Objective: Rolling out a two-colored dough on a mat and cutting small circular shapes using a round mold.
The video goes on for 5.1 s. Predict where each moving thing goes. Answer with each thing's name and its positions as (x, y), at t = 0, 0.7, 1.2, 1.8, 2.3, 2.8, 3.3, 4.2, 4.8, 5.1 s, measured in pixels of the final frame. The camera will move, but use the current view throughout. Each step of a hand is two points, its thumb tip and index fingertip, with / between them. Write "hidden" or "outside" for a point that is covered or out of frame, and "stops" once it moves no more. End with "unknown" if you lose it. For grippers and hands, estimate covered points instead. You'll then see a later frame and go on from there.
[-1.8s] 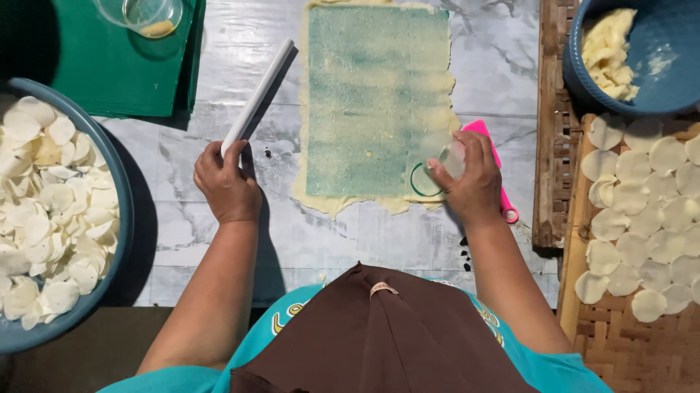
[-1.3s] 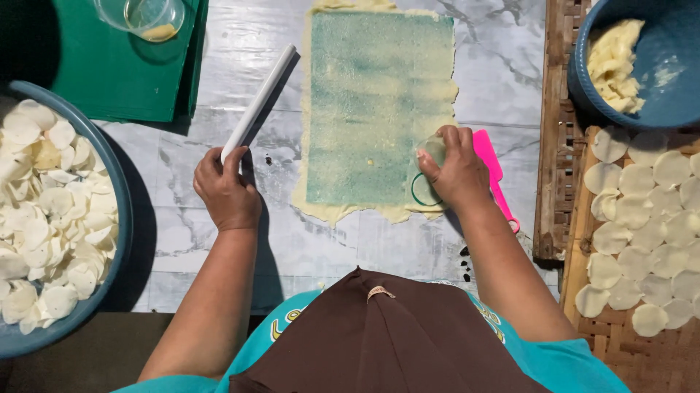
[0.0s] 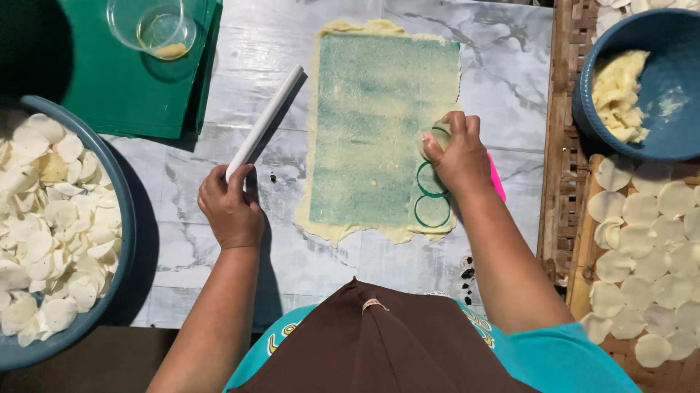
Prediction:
translucent plastic cup mold: (436, 141) (446, 97) (437, 101) (448, 77) (442, 74) (445, 64) (421, 48) (425, 51) (410, 75) (409, 83)
right hand: (426, 137)/(446, 123) (437, 90)/(455, 78) (429, 97)/(449, 85) (444, 63)/(460, 56) (438, 58)/(455, 49) (437, 58)/(453, 48) (414, 27)/(431, 18) (426, 47)/(432, 35) (398, 69)/(413, 56) (398, 74)/(411, 58)

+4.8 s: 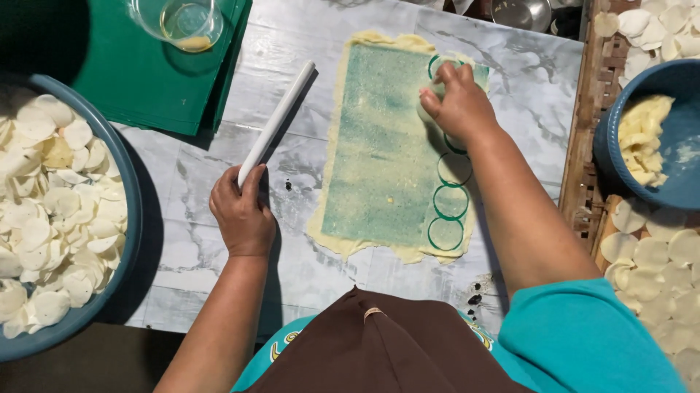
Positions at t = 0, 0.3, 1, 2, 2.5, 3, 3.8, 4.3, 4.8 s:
translucent plastic cup mold: (436, 98) (435, 106) (433, 144) (442, 169) (422, 180) (420, 186) (415, 231) (411, 233) (385, 245)
left hand: (260, 196)/(263, 167) (262, 193)/(264, 167) (260, 187)/(268, 168) (258, 186)/(268, 170) (259, 189)/(270, 171) (263, 189)/(272, 176) (265, 202)/(268, 187) (272, 204)/(267, 187) (272, 204)/(267, 187)
right hand: (426, 92)/(442, 80) (425, 96)/(439, 82) (427, 134)/(439, 123) (436, 170)/(441, 151) (409, 182)/(422, 166) (411, 181)/(422, 167) (401, 231)/(413, 216) (402, 236)/(412, 221) (372, 242)/(381, 219)

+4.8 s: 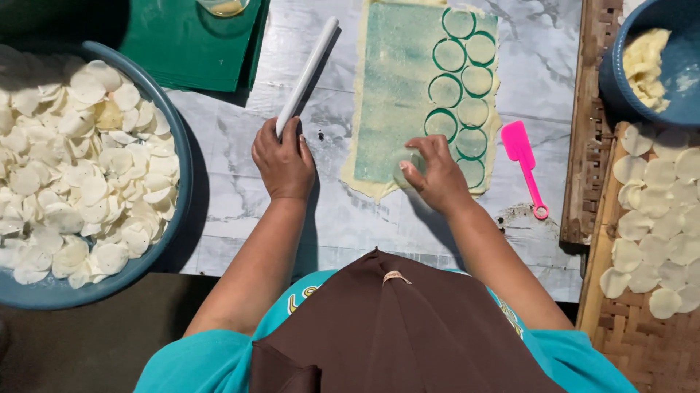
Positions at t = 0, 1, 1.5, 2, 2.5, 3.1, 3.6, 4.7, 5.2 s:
translucent plastic cup mold: (411, 168) (425, 128) (404, 126) (421, 103) (410, 91) (410, 94) (421, 56) (434, 19) (428, 26)
right hand: (400, 165)/(406, 145) (411, 131)/(416, 111) (393, 124)/(402, 112) (416, 97)/(419, 84) (399, 89)/(411, 78) (402, 90)/(410, 81) (411, 46)/(421, 37) outside (421, 8)/(431, 1)

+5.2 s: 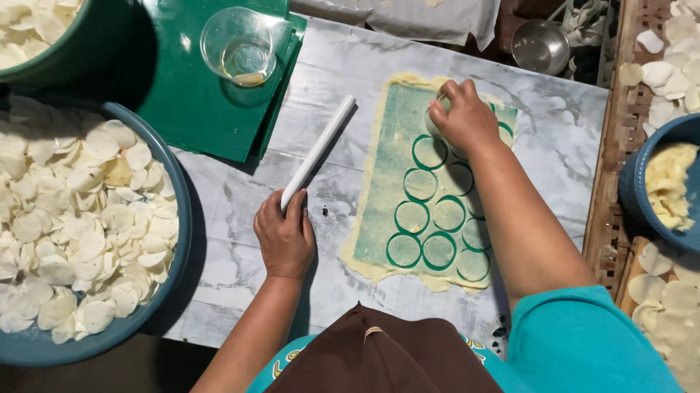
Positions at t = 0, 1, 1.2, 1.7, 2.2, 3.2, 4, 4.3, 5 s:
translucent plastic cup mold: (440, 116) (409, 92) (415, 100) (398, 117) (406, 148) (393, 182) (380, 200) (379, 227) (368, 238)
right hand: (434, 100)/(444, 94) (402, 73)/(412, 68) (414, 89)/(418, 81) (386, 116)/(397, 108) (403, 143)/(405, 128) (391, 179)/(395, 161) (365, 195)/(374, 183) (374, 229)/(378, 208) (352, 238)/(362, 226)

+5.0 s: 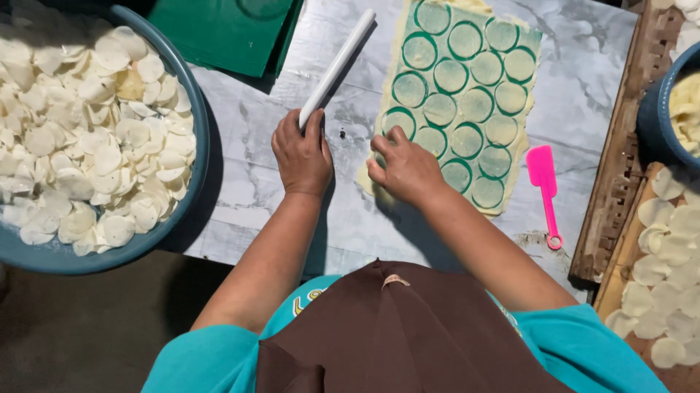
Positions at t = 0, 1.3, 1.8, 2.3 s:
translucent plastic cup mold: (383, 163) (589, 220) (587, 218) (584, 217)
pink spatula: (546, 192) (612, 208) (643, 197) (643, 197)
right hand: (368, 161)/(378, 151) (545, 171)/(549, 160) (555, 173)/(554, 158) (526, 148)/(534, 139)

